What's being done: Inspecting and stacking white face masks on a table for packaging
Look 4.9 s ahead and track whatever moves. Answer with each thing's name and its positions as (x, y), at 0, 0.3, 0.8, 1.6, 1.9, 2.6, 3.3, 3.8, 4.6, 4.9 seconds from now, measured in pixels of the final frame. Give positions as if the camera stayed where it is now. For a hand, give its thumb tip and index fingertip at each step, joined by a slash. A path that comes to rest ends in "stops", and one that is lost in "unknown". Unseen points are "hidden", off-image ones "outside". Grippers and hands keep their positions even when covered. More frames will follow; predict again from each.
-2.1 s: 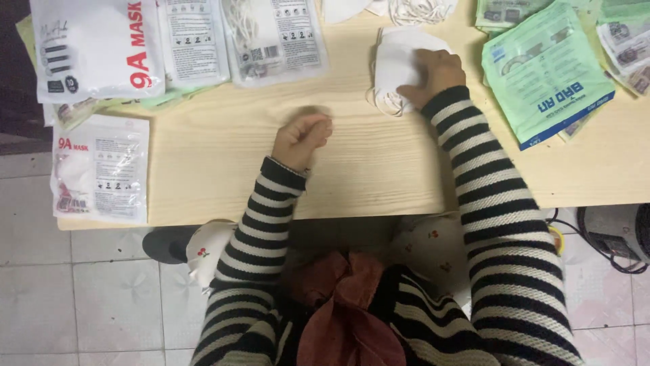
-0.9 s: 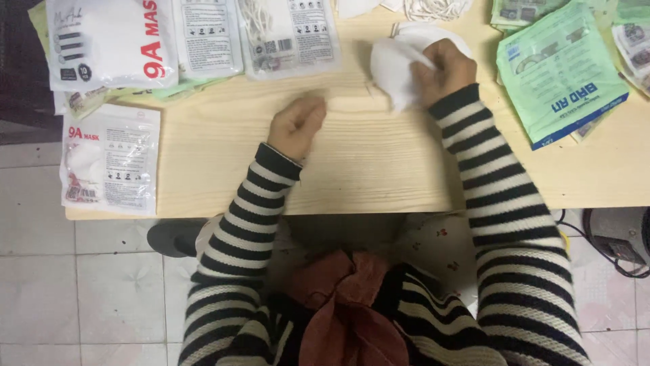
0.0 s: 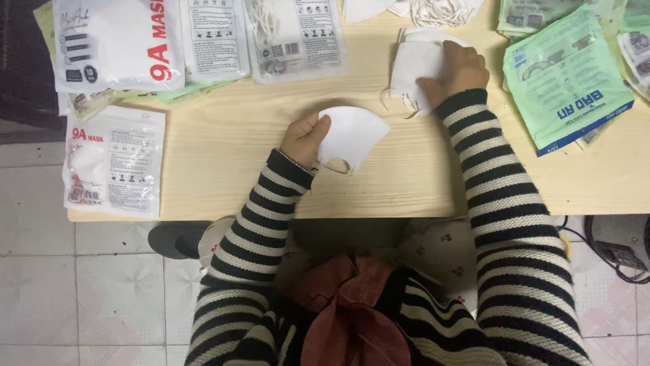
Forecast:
white face mask stack: (351, 135) (340, 126) (348, 129) (354, 132) (353, 133) (340, 126) (346, 129) (344, 131) (336, 127) (328, 124)
white face mask: (418, 67) (414, 73) (360, 125) hidden hidden hidden hidden hidden hidden hidden
white face mask: hidden hidden (430, 56) (430, 56) (413, 67) (399, 79) (355, 125) hidden hidden hidden
white face mask: hidden hidden hidden hidden hidden hidden (395, 70) (395, 70) (394, 82) (393, 92)
left hand: (328, 118)/(340, 116) (318, 112)/(330, 112) (321, 107)/(336, 105) (325, 113)/(340, 112) (324, 113)/(337, 113) (314, 109)/(326, 106) (315, 107)/(333, 105) (318, 111)/(333, 114) (309, 108)/(320, 117) (303, 106)/(314, 105)
right hand: (423, 79)/(444, 48) (430, 57)/(435, 63) (367, 105)/(373, 103) (427, 67)/(463, 31) (410, 87)/(432, 53) (436, 61)/(435, 63) (371, 99)/(378, 101) (404, 76)/(426, 52) (419, 68)/(426, 64) (416, 70)/(423, 64)

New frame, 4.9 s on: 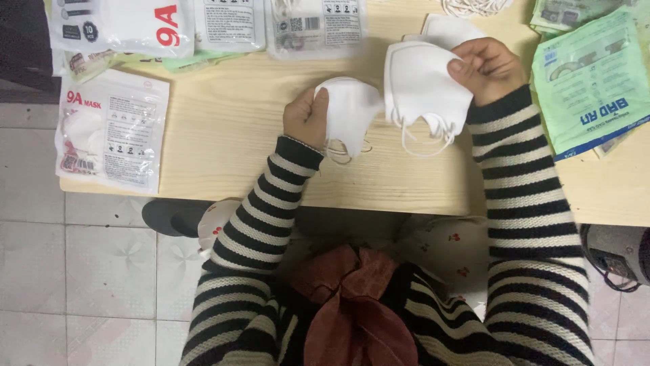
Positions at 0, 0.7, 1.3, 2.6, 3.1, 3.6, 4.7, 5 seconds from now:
white face mask stack: (347, 113) (365, 121) (350, 117) (352, 116) (365, 121) (369, 125) (365, 126) (362, 125)
white face mask: (427, 85) (378, 116) (388, 105) hidden hidden hidden hidden hidden
white face mask: hidden (425, 54) (425, 54) (417, 77) (373, 114) hidden hidden hidden
white face mask: (452, 29) (452, 29) (452, 29) (452, 29) (452, 29) (452, 29) (428, 74) (433, 73)
left hand: (323, 91)/(334, 91) (335, 94)/(354, 101) (329, 91)/(344, 89) (335, 98)/(344, 86) (348, 95)/(357, 94) (343, 116)/(350, 88) (346, 113)/(357, 108) (343, 113)/(355, 108)
right hand: (448, 62)/(456, 57) (396, 92)/(405, 92) (411, 85)/(415, 83) (434, 73)/(437, 64) (385, 103)/(393, 102) (451, 68)/(496, 29) (446, 75)/(460, 71) (456, 67)/(475, 69)

